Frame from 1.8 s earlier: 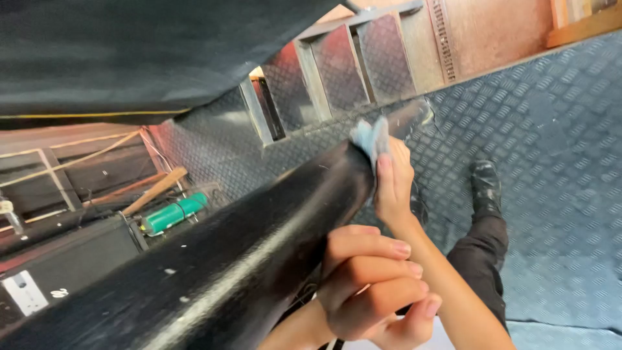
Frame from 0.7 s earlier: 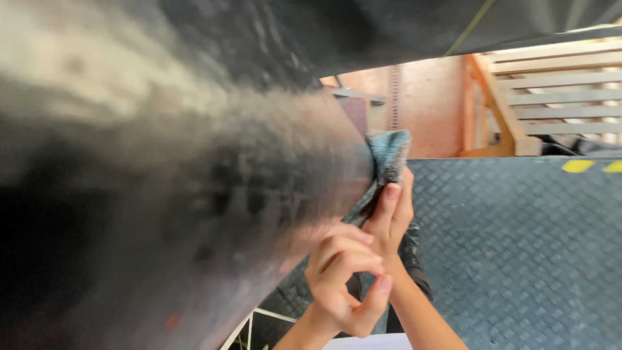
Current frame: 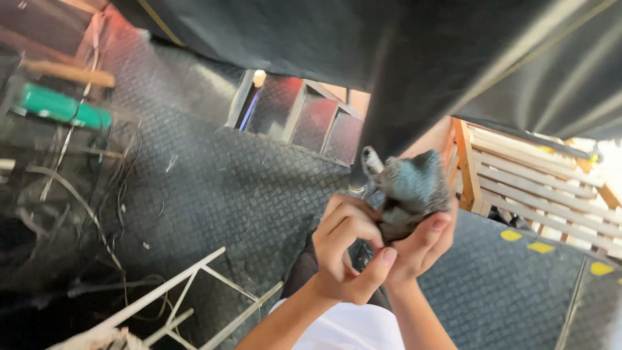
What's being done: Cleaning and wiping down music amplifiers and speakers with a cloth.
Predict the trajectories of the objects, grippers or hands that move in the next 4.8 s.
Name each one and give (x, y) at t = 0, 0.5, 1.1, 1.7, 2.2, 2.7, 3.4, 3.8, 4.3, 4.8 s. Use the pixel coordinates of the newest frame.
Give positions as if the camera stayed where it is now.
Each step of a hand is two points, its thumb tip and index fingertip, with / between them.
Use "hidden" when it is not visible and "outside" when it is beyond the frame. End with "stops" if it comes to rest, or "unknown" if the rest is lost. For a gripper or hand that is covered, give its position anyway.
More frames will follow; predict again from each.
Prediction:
blue-grey cleaning cloth: (412, 190) (216, 175) outside outside outside outside outside outside outside outside
left hand: (389, 250)/(377, 243) (204, 226)/(191, 228) outside outside outside outside outside outside outside outside
right hand: (447, 220)/(423, 192) (252, 194)/(252, 171) outside outside outside outside outside outside outside outside

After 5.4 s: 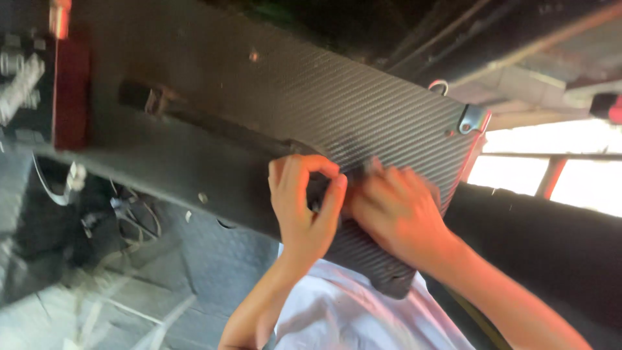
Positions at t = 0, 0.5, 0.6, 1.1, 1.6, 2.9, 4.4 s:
blue-grey cleaning cloth: (374, 173) (344, 146) (329, 149) (298, 133) (350, 141) (310, 132) (301, 68)
left hand: (340, 177)/(332, 173) (299, 171)/(287, 169) (304, 169)/(287, 163) (304, 168)/(275, 157) (294, 185)/(272, 169) (252, 159)/(244, 136) (255, 149)/(226, 126)
right hand: (360, 209)/(355, 196) (352, 158)/(330, 152) (332, 143)/(312, 138) (307, 134)/(280, 132) (369, 152)/(347, 141) (310, 150)/(294, 141) (294, 153)/(279, 146)

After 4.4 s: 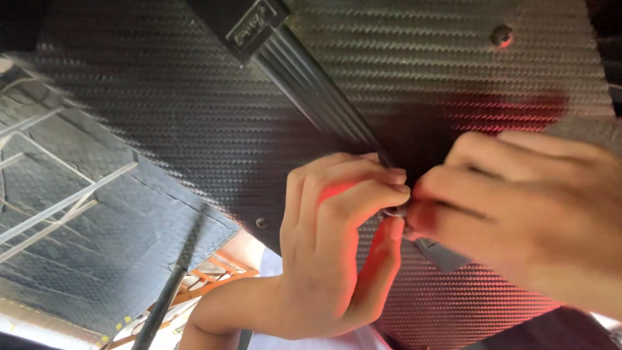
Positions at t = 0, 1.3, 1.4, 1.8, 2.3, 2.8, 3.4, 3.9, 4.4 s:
blue-grey cleaning cloth: (573, 134) (372, 130) (351, 100) (358, 122) (393, 99) (238, 20) (434, 27) (297, 154) (229, 149)
left hand: (393, 214)/(394, 186) (268, 149)/(242, 123) (265, 123)/(237, 75) (261, 120)/(268, 44) (235, 105)/(212, 46) (240, 131)/(186, 50) (247, 138)/(176, 51) (227, 231)/(178, 230) (247, 267)/(198, 260)
right hand: (441, 241)/(422, 216) (366, 117)/(372, 92) (333, 87)/(345, 59) (338, 123)/(347, 71) (335, 122)/(349, 67) (305, 22)/outside (309, 112)/(305, 111) (255, 161)/(241, 130) (224, 167)/(155, 100)

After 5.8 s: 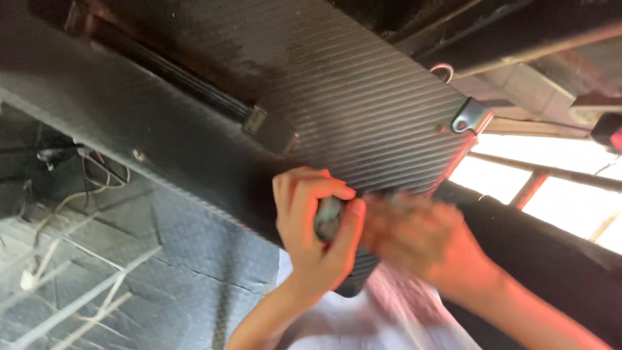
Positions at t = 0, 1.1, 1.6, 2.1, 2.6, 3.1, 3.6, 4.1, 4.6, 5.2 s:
blue-grey cleaning cloth: (335, 217) (307, 212) (334, 200) (355, 68) (325, 78) (244, 49) (212, 53) (256, 70) (235, 40) (252, 62)
left hand: (357, 199)/(348, 193) (272, 282)/(268, 275) (279, 248)/(269, 248) (340, 170)/(323, 162) (323, 116)/(305, 108) (273, 97)/(228, 71) (252, 95)/(211, 77) (221, 85)/(163, 76) (202, 79)/(144, 95) (185, 89)/(188, 109)
right hand: (387, 227)/(364, 219) (337, 232)/(307, 234) (348, 227)/(341, 224) (371, 91)/(342, 85) (361, 75)/(331, 82) (278, 55)/(250, 52) (252, 51)/(217, 58) (284, 86)/(254, 89) (261, 47)/(215, 59) (274, 80)/(247, 80)

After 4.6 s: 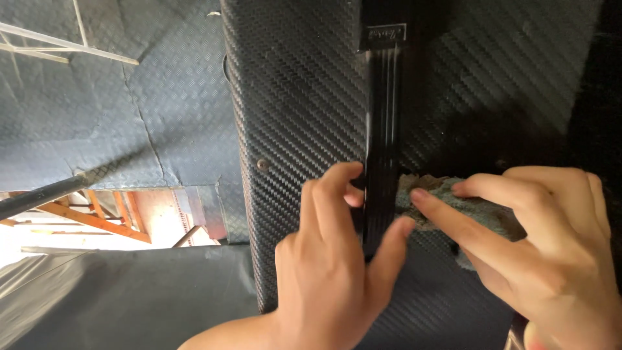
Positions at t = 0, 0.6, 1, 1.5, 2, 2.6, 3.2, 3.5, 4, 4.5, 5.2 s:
blue-grey cleaning cloth: (457, 206) (435, 214) (406, 170) (426, 191) (451, 298) (277, 276) (281, 275) (290, 274) (302, 271) (307, 267) (372, 162)
left hand: (406, 223)/(351, 166) (384, 207)/(364, 221) (385, 214)/(362, 224) (390, 210)/(368, 218) (363, 270)/(324, 273) (100, 341)/(106, 331) (173, 315)/(177, 310) (248, 280)/(246, 271) (312, 263)/(309, 249) (355, 224)/(358, 200) (427, 170)/(445, 197)
right hand: (459, 227)/(426, 199) (429, 249)/(415, 221) (431, 205)/(413, 167) (431, 239)/(404, 194) (458, 313)/(445, 278) (281, 273)/(288, 269) (286, 277)/(292, 268) (290, 274)/(302, 258) (285, 255)/(310, 252) (276, 248)/(310, 267) (297, 149)/(332, 160)

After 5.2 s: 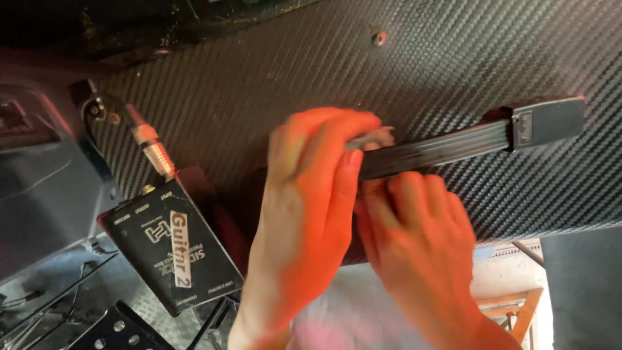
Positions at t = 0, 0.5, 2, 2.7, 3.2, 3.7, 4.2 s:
blue-grey cleaning cloth: (371, 142) (349, 185) (393, 141) (292, 130) (306, 99) (223, 92) (271, 78)
left hand: (352, 149)/(373, 125) (313, 190)/(334, 154) (381, 133)/(380, 146) (281, 151)/(260, 137) (258, 142)/(235, 123) (259, 155)/(230, 142) (244, 208)/(208, 210)
right hand: (370, 208)/(374, 180) (328, 239)/(323, 216) (370, 226)/(372, 199) (361, 178)/(323, 158) (345, 130)/(326, 126) (265, 103)/(251, 98) (299, 78)/(263, 70)

